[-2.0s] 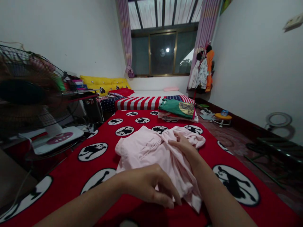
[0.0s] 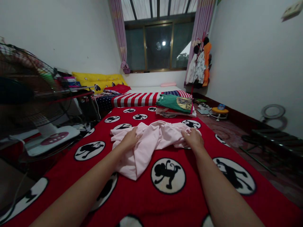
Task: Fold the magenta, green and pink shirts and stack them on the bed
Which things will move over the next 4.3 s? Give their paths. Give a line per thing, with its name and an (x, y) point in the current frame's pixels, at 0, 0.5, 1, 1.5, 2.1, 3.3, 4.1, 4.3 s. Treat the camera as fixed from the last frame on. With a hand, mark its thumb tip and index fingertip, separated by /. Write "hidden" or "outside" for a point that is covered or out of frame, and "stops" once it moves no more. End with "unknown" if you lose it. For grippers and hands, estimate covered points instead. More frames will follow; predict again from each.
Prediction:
light pink T-shirt: (151, 139) (148, 138) (152, 118) (155, 129) (152, 131) (158, 161) (161, 148) (163, 150)
left hand: (141, 135)/(138, 128) (126, 126)/(125, 125) (81, 80)/(76, 78) (131, 112)/(129, 107) (131, 140)/(128, 139) (143, 129)/(146, 125) (137, 117)/(138, 114) (143, 121)/(144, 120)
right hand: (183, 131)/(189, 131) (182, 133)/(184, 136) (244, 95)/(238, 100) (185, 112)/(187, 111) (176, 140)/(176, 139) (188, 135)/(187, 131) (192, 116)/(194, 118) (190, 129)/(189, 129)

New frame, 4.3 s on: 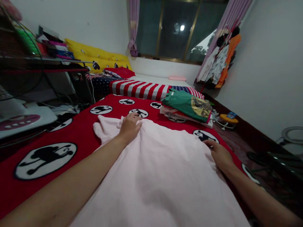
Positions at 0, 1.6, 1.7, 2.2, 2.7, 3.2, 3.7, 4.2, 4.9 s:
light pink T-shirt: (161, 172) (167, 182) (167, 183) (158, 177) (159, 178) (159, 180) (159, 177) (159, 174) (162, 168)
left hand: (141, 123)/(142, 121) (149, 133)/(152, 127) (149, 133)/(152, 127) (147, 130)/(147, 124) (145, 129)/(145, 122) (144, 129)/(145, 122) (148, 128)/(149, 121) (148, 121)/(145, 121) (146, 118)/(141, 117)
right hand: (204, 147)/(201, 146) (239, 156)/(241, 154) (230, 142)/(229, 137) (180, 134)/(182, 135) (194, 147)/(194, 147) (184, 142)/(187, 144) (190, 134)/(194, 133) (191, 136)/(191, 137) (191, 126)/(192, 127)

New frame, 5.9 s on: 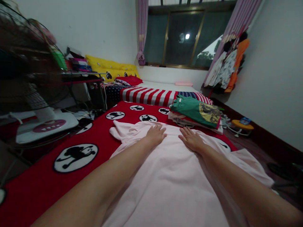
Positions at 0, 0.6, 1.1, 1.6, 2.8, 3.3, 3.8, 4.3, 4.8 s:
light pink T-shirt: (173, 173) (161, 199) (161, 195) (167, 207) (162, 223) outside (194, 220) (185, 182) (184, 180)
left hand: (167, 134)/(166, 129) (113, 133)/(112, 130) unknown
right hand: (179, 135)/(180, 129) (183, 159)/(182, 150) (183, 159)/(182, 151) (184, 159)/(183, 151) (169, 132)/(170, 136) unknown

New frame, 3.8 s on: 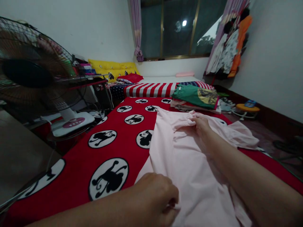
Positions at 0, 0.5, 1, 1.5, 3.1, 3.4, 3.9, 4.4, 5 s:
light pink T-shirt: (192, 164) (187, 150) (186, 149) (185, 147) (184, 150) (183, 161) (184, 167) (182, 168) (196, 155)
left hand: (173, 210)/(175, 212) (170, 123)/(173, 117) (172, 128)/(170, 121) (175, 131)/(171, 123) (174, 130)/(171, 122) (159, 122)/(162, 117) (149, 149)/(146, 152) (147, 164)/(139, 171) (176, 134)/(179, 131)
right hand: (189, 117)/(189, 116) (191, 121)/(197, 112) (199, 121)/(199, 114) (195, 120)/(193, 117) unknown

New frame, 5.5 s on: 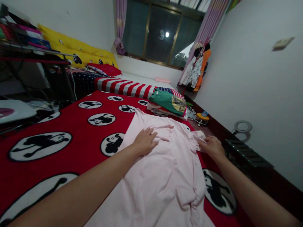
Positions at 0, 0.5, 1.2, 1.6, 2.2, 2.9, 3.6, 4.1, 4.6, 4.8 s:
light pink T-shirt: (163, 167) (158, 168) (155, 181) (158, 179) (158, 176) (150, 154) stops
left hand: (158, 142)/(157, 134) (154, 131)/(153, 123) (154, 136)/(156, 127) (153, 136)/(155, 127) (159, 117)/(158, 117) (142, 123)/(143, 120) (141, 125)/(145, 123) (142, 125)/(146, 123) (140, 126)/(140, 128) (140, 126)/(140, 128)
right hand: (199, 139)/(202, 142) (180, 121)/(184, 117) (194, 213)/(190, 176) (213, 188)/(206, 182) (199, 187)/(194, 174) (165, 119)/(165, 117) (144, 112)/(144, 112) (167, 116)/(168, 116) (169, 117)/(168, 115) (148, 114)/(148, 112)

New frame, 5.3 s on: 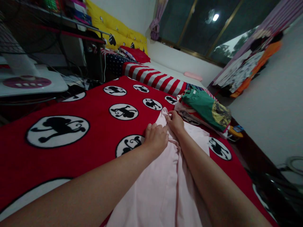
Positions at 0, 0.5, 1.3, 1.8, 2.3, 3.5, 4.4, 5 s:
light pink T-shirt: (170, 170) (172, 171) (172, 168) (166, 187) (168, 217) (203, 189) (183, 179) outside
left hand: (167, 134)/(165, 133) (170, 135)/(170, 133) (195, 180)/(202, 167) (179, 147)/(177, 135) (133, 168)/(144, 163) (197, 157)/(180, 155) (139, 191)/(128, 176) outside
right hand: (167, 116)/(167, 113) (206, 130)/(204, 127) (206, 132)/(204, 130) (186, 143)/(187, 134) outside/(210, 213) (242, 181)/(230, 177) outside/(211, 221) outside

